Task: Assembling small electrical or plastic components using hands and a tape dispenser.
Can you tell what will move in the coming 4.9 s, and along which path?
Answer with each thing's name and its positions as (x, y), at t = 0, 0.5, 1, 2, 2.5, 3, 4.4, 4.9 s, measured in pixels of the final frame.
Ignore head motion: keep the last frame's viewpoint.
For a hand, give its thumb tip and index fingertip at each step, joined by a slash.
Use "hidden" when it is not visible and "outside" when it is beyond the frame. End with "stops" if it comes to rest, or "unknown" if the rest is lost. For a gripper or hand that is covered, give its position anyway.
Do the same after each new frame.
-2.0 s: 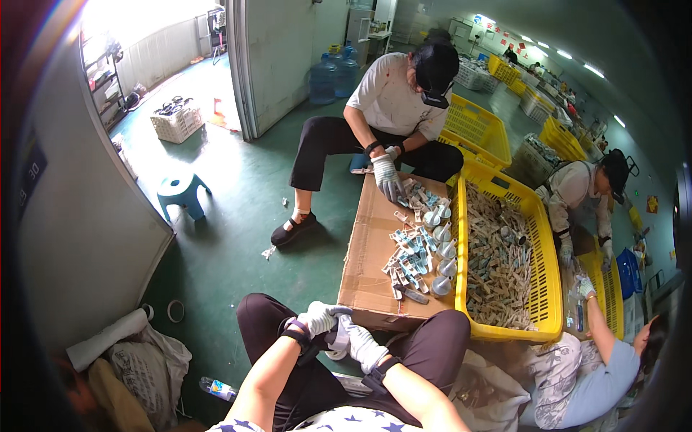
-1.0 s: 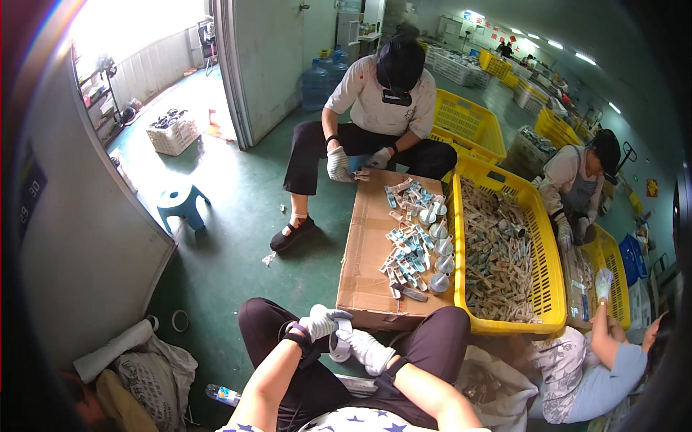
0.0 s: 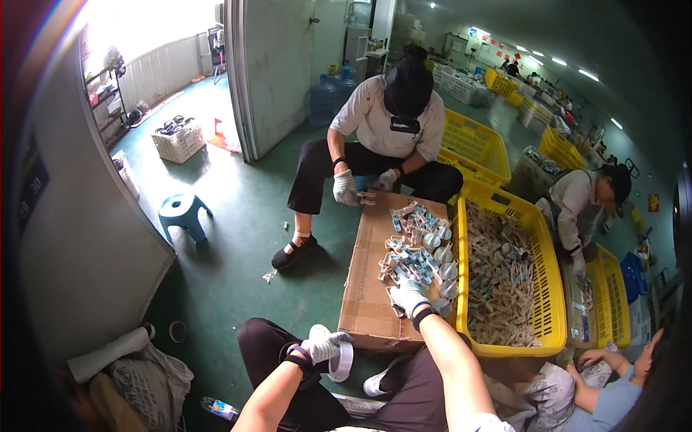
gray utility knife: hidden hidden (405, 312) (380, 298) (387, 337) stops
right hand: (397, 289)/(402, 276) (406, 319)/(411, 316) (408, 314)/(414, 308) (380, 305)/(385, 307) (381, 341)/(379, 344) stops

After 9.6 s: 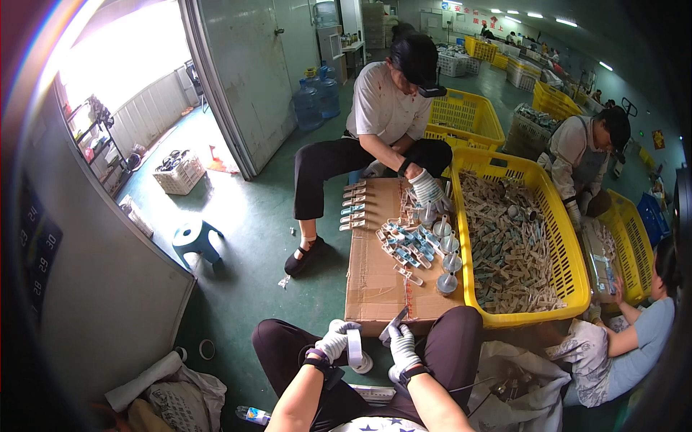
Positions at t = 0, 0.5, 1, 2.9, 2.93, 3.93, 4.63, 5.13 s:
gray utility knife: (395, 323) (396, 323) (394, 323) (401, 309) stops
round pale blue plastic part with stem: (447, 283) (447, 283) (447, 283) (452, 279) (450, 277) (448, 246) (441, 237) (437, 241)
right hand: (393, 326)/(390, 327) (393, 326)/(390, 327) (391, 327)/(389, 328) (435, 280)/(462, 280) (436, 277)/(463, 278) (433, 259)/(459, 239) (430, 251)/(440, 228) (438, 255)/(449, 240)

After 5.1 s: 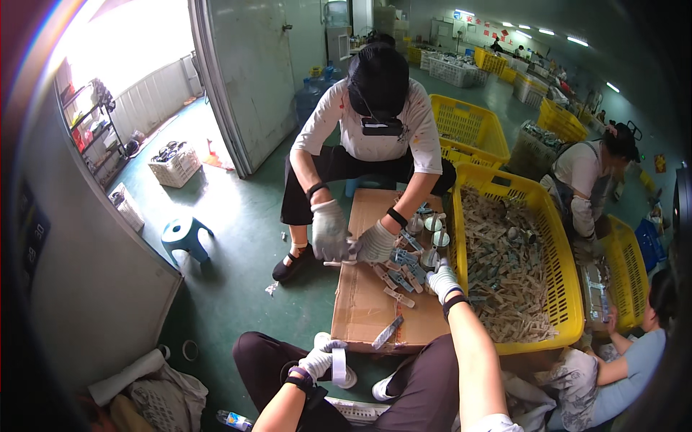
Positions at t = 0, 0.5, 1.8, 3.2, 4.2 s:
roll of white tape: (338, 365) (339, 364) (337, 369) (345, 379) (340, 336)
gray utility knife: (387, 332) (383, 339) (393, 335) (375, 343) (427, 311)
round pale blue plastic part with stem: (431, 261) (436, 283) stops
left hand: (346, 353)/(346, 347) (349, 355)/(350, 349) (350, 359)/(347, 357) (338, 372)/(353, 365) (345, 305)/(339, 277)
right hand: (431, 275)/(444, 260) (389, 337)/(387, 328) (397, 336)/(400, 330) (379, 347)/(379, 347) (338, 355)/(331, 345)

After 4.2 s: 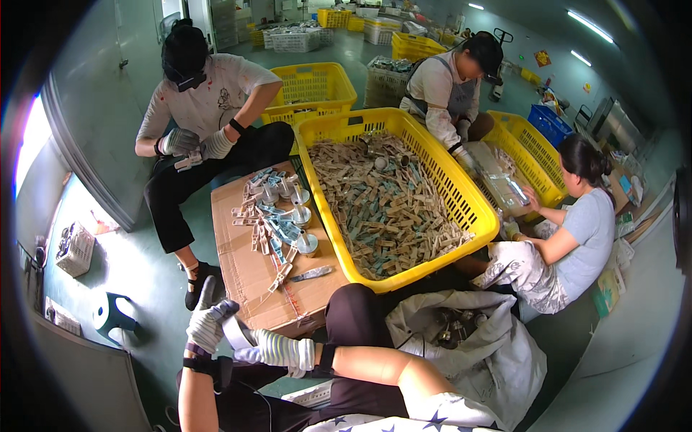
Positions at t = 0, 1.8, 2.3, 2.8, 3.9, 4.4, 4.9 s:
roll of white tape: (238, 337) (238, 305) (244, 361) (264, 367) stops
left hand: (228, 306)/(215, 282) (213, 225)/(207, 225) (189, 241)/(183, 241) (254, 357)/(255, 338) (267, 353)/(269, 343) stops
right hand: (239, 356)/(232, 348) (244, 337)/(231, 320) (244, 380)/(238, 379) (259, 363)/(254, 364) (295, 357)/(294, 358) (288, 368)/(286, 366) (286, 370)/(284, 369)

